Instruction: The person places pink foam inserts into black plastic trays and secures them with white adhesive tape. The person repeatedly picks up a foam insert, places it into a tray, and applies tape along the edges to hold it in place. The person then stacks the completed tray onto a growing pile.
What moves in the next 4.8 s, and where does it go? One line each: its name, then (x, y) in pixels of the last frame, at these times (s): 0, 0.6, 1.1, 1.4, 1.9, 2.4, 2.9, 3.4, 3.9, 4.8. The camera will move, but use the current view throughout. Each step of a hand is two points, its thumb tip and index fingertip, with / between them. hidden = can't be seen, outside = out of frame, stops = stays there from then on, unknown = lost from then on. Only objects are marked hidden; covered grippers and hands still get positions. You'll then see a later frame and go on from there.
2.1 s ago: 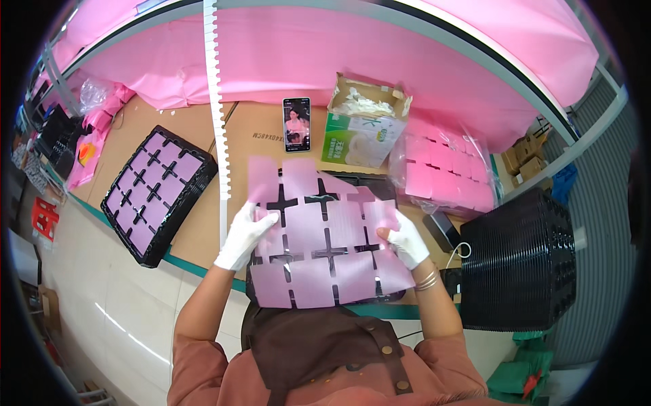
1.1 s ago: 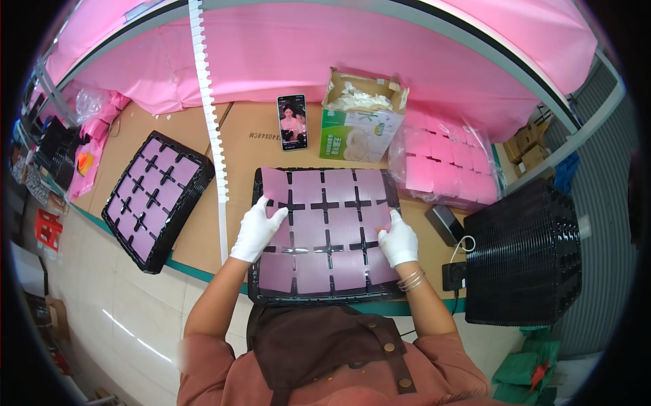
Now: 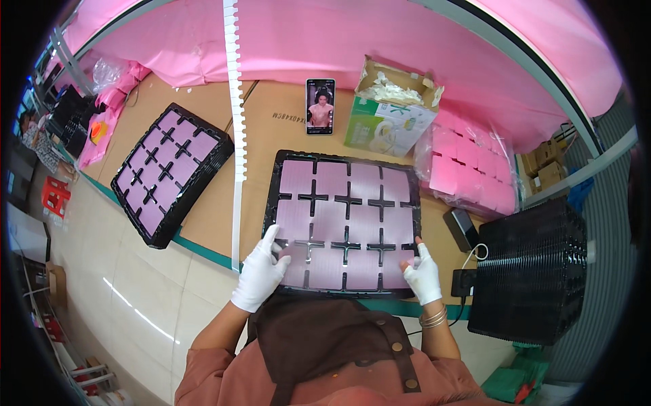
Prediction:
pink foam insert: (342, 223) (344, 225) (342, 222) (343, 222) (343, 222) (344, 224) (344, 222) (249, 186) (165, 162) (155, 171)
black plastic tray: (342, 225) (342, 225) (342, 225) (342, 225) (342, 225) (342, 225) (344, 225) (250, 189) (167, 165) (157, 173)
white notched adhesive tape strip: (238, 127) (238, 127) (238, 127) (238, 127) (238, 127) (238, 127) (238, 127) (238, 127) (238, 127) (232, 74)
left hand: (287, 261)/(274, 226) (282, 247)/(271, 225) (280, 245)/(266, 222) (265, 243)/(248, 219) (307, 158)/(310, 165) (306, 252)/(295, 251) (261, 234)/(258, 228) (187, 268)/(165, 242) (140, 214)/(133, 210) (262, 187)/(264, 194)
right hand: (402, 264)/(419, 239) (402, 259)/(411, 237) (402, 261)/(411, 241) (416, 266)/(427, 252) (395, 174)/(390, 172) (382, 251)/(382, 260) (426, 244)/(419, 246) (435, 243)/(424, 223) (358, 263)/(354, 262) (334, 166)/(329, 137)

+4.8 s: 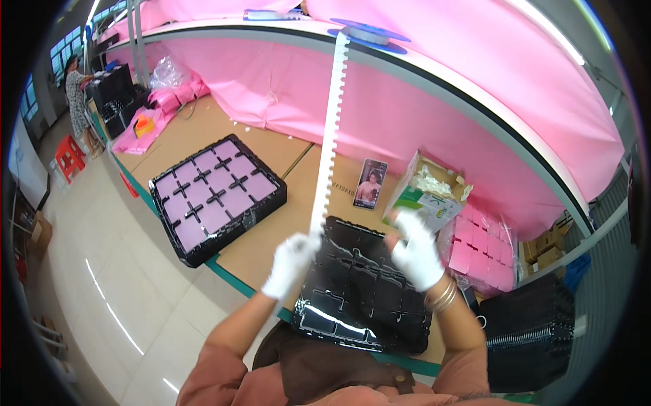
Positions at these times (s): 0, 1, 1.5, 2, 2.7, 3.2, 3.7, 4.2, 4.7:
white notched adhesive tape strip: (330, 142) (293, 167) (288, 172) (277, 172) (289, 169) (293, 178) (272, 181) (269, 192) (299, 187)
small white tape tab: hidden hidden hidden hidden hidden hidden (326, 284) (317, 313) hidden
left hand: (316, 242)/(314, 249) (291, 300)/(292, 307) (304, 272)/(309, 271) (288, 261)/(294, 267) (288, 265)/(292, 266) (310, 270)/(316, 270) (297, 252)/(303, 257) (288, 261)/(294, 263) (322, 274)/(329, 271)
right hand: (390, 238)/(392, 215) (367, 186)/(366, 170) (308, 282)/(308, 280) (343, 248)/(344, 248) (340, 239)/(346, 235) (316, 276)/(318, 273) (331, 286)/(334, 281) (321, 307)/(330, 301) (324, 283)/(325, 281)

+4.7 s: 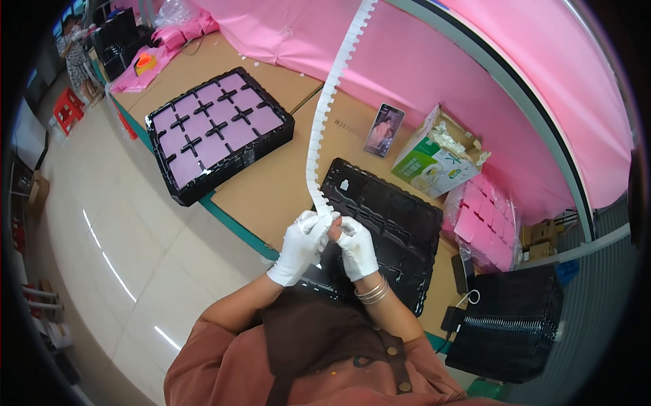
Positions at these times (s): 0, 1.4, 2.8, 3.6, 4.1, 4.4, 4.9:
white notched adhesive tape strip: (322, 110) (329, 110) (325, 121) (321, 122) (317, 124) (306, 117) (312, 112)
left hand: (328, 219)/(335, 217) (322, 213)/(326, 217) (318, 203)/(320, 204) (311, 214)/(315, 216) (299, 208)/(304, 210) (285, 204)/(289, 204) (284, 216)/(286, 215)
right hand: (329, 229)/(329, 227) (429, 227)/(434, 220) (410, 296)/(413, 294) (412, 294)/(414, 291) (416, 297)/(414, 296) (456, 240)/(455, 239) (438, 215)/(436, 214)

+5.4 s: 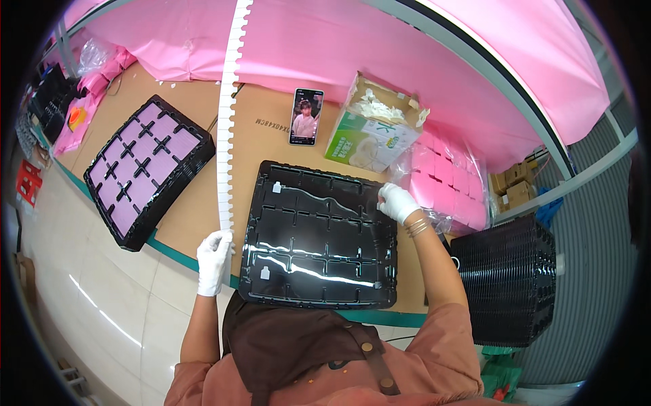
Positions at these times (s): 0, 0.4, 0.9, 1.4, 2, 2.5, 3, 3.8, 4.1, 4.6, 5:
white notched adhesive tape strip: (225, 124) (227, 123) (227, 120) (239, 115) (237, 127) (238, 134) (236, 135) (240, 135) stops
right hand: (381, 206)/(384, 202) (379, 206)/(384, 202) (420, 114)/(419, 111) (287, 182)/(286, 182) (386, 112)/(385, 105) (277, 268)/(278, 267) (289, 267)/(290, 264) (272, 266)/(277, 259) (276, 267)/(278, 263) stops

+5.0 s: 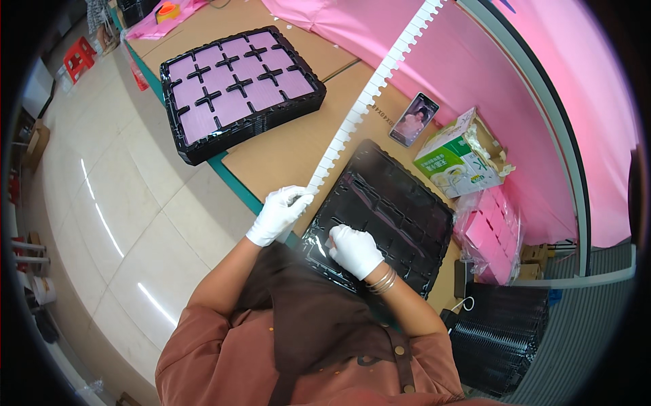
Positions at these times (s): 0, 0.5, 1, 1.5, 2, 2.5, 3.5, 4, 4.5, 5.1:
white notched adhesive tape strip: (362, 101) (363, 100) (366, 99) (365, 100) (369, 97) (357, 97) (378, 80) stops
left hand: (310, 199)/(313, 195) (310, 199)/(314, 195) (311, 200)/(314, 195) (310, 201)/(313, 195) (311, 201)/(313, 196) (304, 200)/(307, 194) (307, 172)/(308, 155) (432, 232)/(430, 223) (447, 243)/(441, 239) (444, 240)/(438, 238)
right hand: (333, 246)/(338, 242) (335, 242)/(336, 236) (333, 241)/(335, 231) (333, 242)/(341, 243) (333, 244)/(340, 242) (466, 167)/(466, 169) (466, 240)/(476, 228) (465, 237)/(470, 227) (470, 237)/(475, 227) (474, 234)/(476, 227)

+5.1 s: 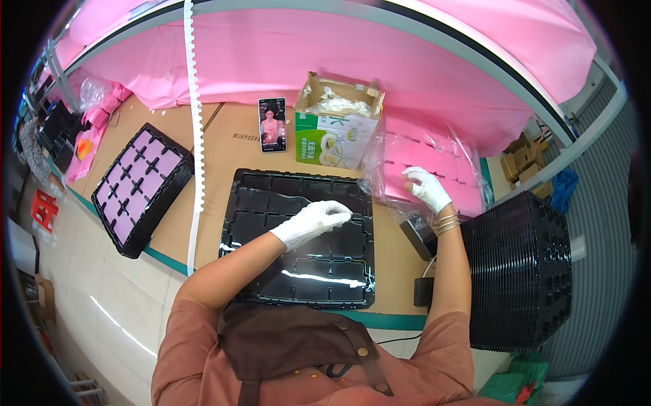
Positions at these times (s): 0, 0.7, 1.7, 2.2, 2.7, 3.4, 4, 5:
pink foam insert: (429, 167) (426, 168) (262, 245) (295, 245) (294, 240) stops
left hand: (350, 216)/(350, 216) (380, 172)/(400, 199) (236, 230)/(238, 217) (257, 225)/(256, 212) (258, 229)/(250, 215) (256, 230)/(243, 199) (249, 237)/(236, 215) (268, 185)/(271, 188)
right hand: (404, 187)/(404, 178) (467, 150)/(465, 146) (310, 222)/(307, 206) (351, 245)/(360, 225) (355, 246)/(361, 229) (359, 246)/(363, 227) (358, 239)/(366, 221) (347, 190)/(343, 186)

